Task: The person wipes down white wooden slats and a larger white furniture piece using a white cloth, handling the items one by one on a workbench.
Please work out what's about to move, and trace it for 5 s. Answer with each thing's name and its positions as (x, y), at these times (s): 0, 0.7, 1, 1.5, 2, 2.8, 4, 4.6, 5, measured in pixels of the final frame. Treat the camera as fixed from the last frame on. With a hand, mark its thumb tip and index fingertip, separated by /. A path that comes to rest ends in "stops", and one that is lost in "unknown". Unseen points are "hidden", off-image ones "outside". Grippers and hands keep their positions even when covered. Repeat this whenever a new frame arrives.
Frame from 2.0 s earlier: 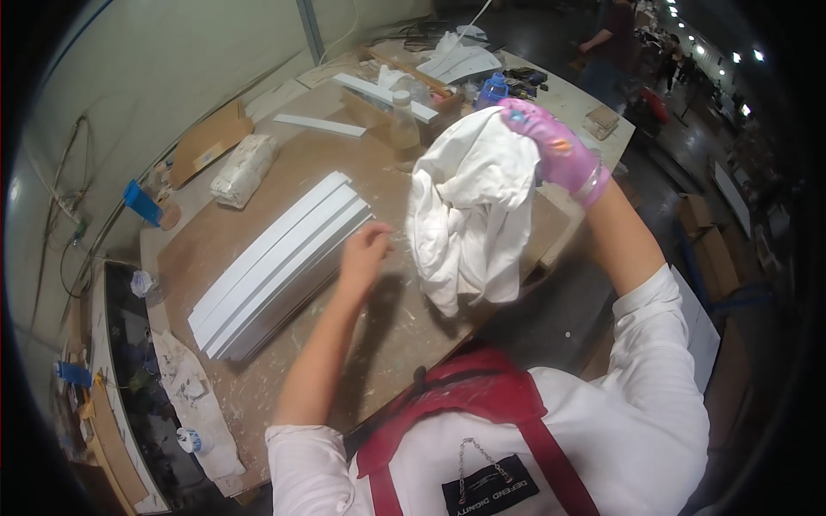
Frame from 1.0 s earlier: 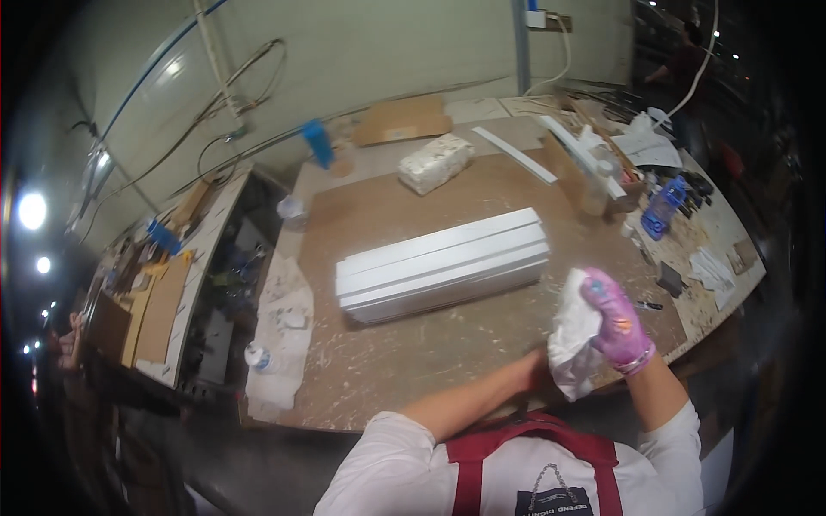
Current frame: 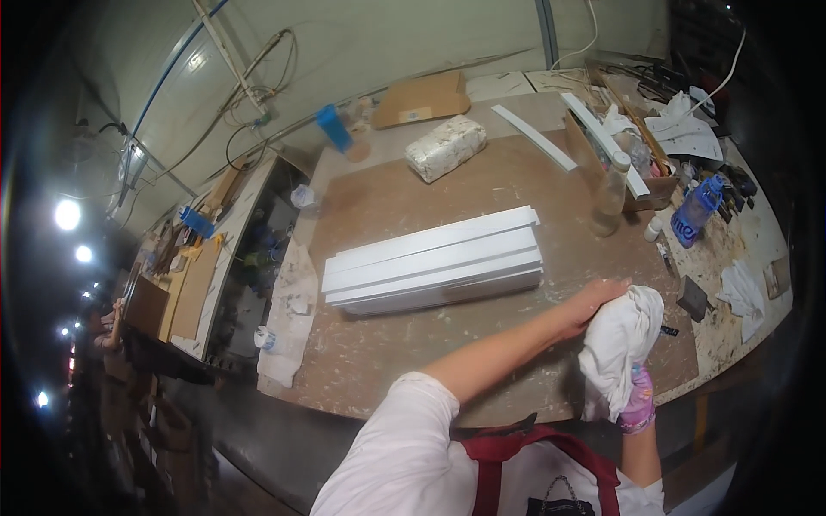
white wiping cloth: (619, 346) (653, 121) (605, 170) (681, 287) (655, 306) (660, 290) (608, 347) (640, 401) (572, 380)
clear plastic bottle with white cap: (610, 196) (609, 189) (604, 206) (628, 211) (623, 242) (621, 223) (617, 230) stops
white wooden slat: (435, 275) (435, 275) (435, 275) (435, 275) (435, 275) (435, 275) (431, 276) (492, 366) (474, 364)
left hand: (622, 285)/(633, 298) (610, 208)/(590, 179) (617, 216)/(612, 202) (629, 268)/(652, 238) (609, 234)/(645, 233) (624, 250)/(615, 205) (413, 294)/(408, 266) (419, 377)/(418, 341) (394, 377)/(386, 344)
right hand: (629, 363)/(619, 335) (669, 160)/(668, 116) (634, 189)/(623, 157) (678, 311)/(680, 288) (682, 305)/(660, 287) (684, 298)/(682, 282) (612, 361)/(641, 336) (655, 413)/(659, 391) (598, 387)/(588, 369)

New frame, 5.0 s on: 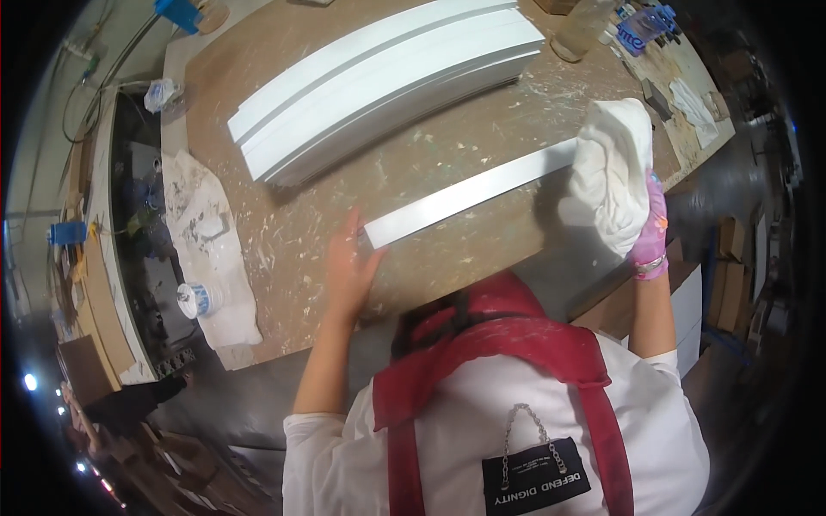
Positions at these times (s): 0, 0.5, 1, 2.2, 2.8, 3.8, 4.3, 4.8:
white wiping cloth: (609, 174) (450, 188) (501, 157) (391, 211) (512, 134) (630, 150) (418, 227) (340, 328)
white wooden slat: (475, 190) (487, 187) (478, 188) (481, 188) (478, 192) (495, 188) (356, 53) (319, 137)
left hand: (383, 250)/(355, 210) (382, 247)/(346, 209) (379, 249)/(345, 211) (379, 248)/(343, 209) (374, 244)/(395, 246) (380, 247)/(387, 246) (239, 246)/(252, 219) (231, 283)/(235, 249)
right hand: (644, 176)/(622, 159) (464, 208)/(457, 197) (525, 180)/(514, 170) (392, 241)/(387, 234) (533, 175)/(520, 154) (631, 147)/(628, 135) (455, 224)/(439, 218) (359, 327)/(346, 325)

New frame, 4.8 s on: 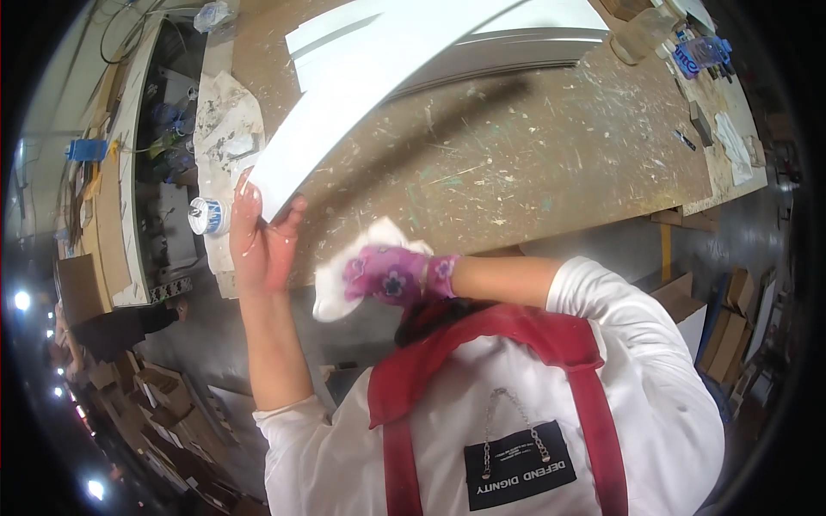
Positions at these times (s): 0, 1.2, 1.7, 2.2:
white wiping cloth: (351, 271) (683, 267) (530, 130) (678, 164)
white wooden slat: (374, 64) (541, 154) (463, 187) (527, 171)
left hand: (249, 191)/(261, 160) (400, 175)/(407, 168) (407, 213)/(408, 195) (394, 205)/(395, 184)
right hand: (371, 273)/(357, 268) (698, 260)/(694, 247) (559, 195)/(547, 159) (681, 191)/(681, 171)

